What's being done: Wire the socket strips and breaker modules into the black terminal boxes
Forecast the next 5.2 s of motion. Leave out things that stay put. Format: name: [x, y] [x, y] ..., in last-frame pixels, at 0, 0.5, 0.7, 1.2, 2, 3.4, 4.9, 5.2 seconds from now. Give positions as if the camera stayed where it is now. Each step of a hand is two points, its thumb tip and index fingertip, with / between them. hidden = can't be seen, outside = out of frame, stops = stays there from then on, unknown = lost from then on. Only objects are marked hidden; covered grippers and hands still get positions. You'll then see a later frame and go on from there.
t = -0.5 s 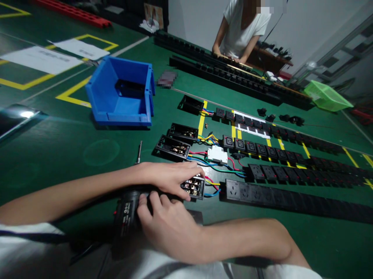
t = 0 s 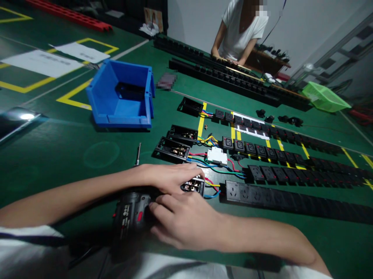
black cordless drill: [137, 219] [146, 217] stops
black terminal box: [188, 186] [188, 188] [188, 189] [187, 188] [188, 188] [194, 194] [187, 191] [186, 191]
small brass screw: hidden hidden hidden hidden [209, 125] [212, 203] hidden hidden
left hand: [187, 197]/[203, 181] [188, 202]/[202, 181] [189, 202]/[203, 180] [188, 202]/[202, 181] [188, 202]/[202, 181] [212, 206]/[214, 205] [198, 182]/[199, 182] [197, 182]/[198, 183]
right hand: [152, 230]/[155, 210] [220, 120]/[217, 117] [217, 121]/[215, 122] [209, 128]/[207, 127] [210, 126]/[208, 125] [216, 208]/[214, 206] [215, 186]/[206, 177] [211, 189]/[205, 181]

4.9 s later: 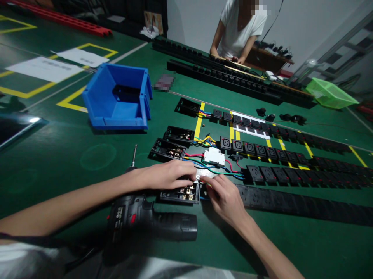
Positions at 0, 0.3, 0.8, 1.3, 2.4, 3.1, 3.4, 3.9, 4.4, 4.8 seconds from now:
right hand: [211, 188]/[201, 178] [207, 191]/[201, 183] [209, 189]/[208, 182] [210, 191]/[211, 197] [203, 194]/[204, 193] stops

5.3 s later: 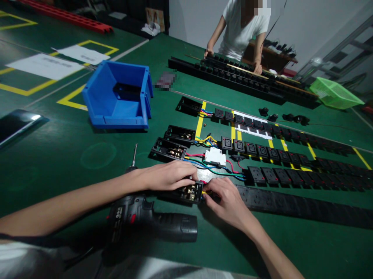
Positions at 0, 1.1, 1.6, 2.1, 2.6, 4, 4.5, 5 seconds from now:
left hand: [195, 183]/[196, 184] [177, 180]/[172, 185] [182, 188]/[178, 193] [184, 188]/[191, 188] [183, 193]/[192, 193] stops

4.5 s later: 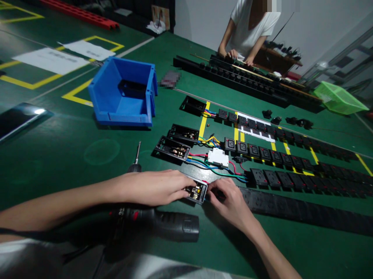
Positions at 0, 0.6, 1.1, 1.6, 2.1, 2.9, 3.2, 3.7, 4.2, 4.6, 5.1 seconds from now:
black cordless drill: [142, 220] [142, 220] [142, 220] [133, 226] [126, 230] [263, 244] [262, 234] [260, 226] stops
left hand: [190, 195]/[196, 193] [188, 195]/[195, 192] [190, 185]/[193, 183] [188, 180]/[186, 181] [185, 173]/[184, 173] [185, 160]/[188, 157] [188, 175]/[190, 173] [180, 181]/[185, 177] [181, 184]/[195, 179] [180, 183]/[195, 179] [182, 184]/[193, 182]
right hand: [211, 192]/[209, 193] [212, 191]/[210, 192] [213, 189]/[210, 189] [155, 244]/[153, 212] [144, 240]/[132, 194] [255, 270]/[232, 245] [266, 255]/[238, 249] [265, 245]/[239, 244] stops

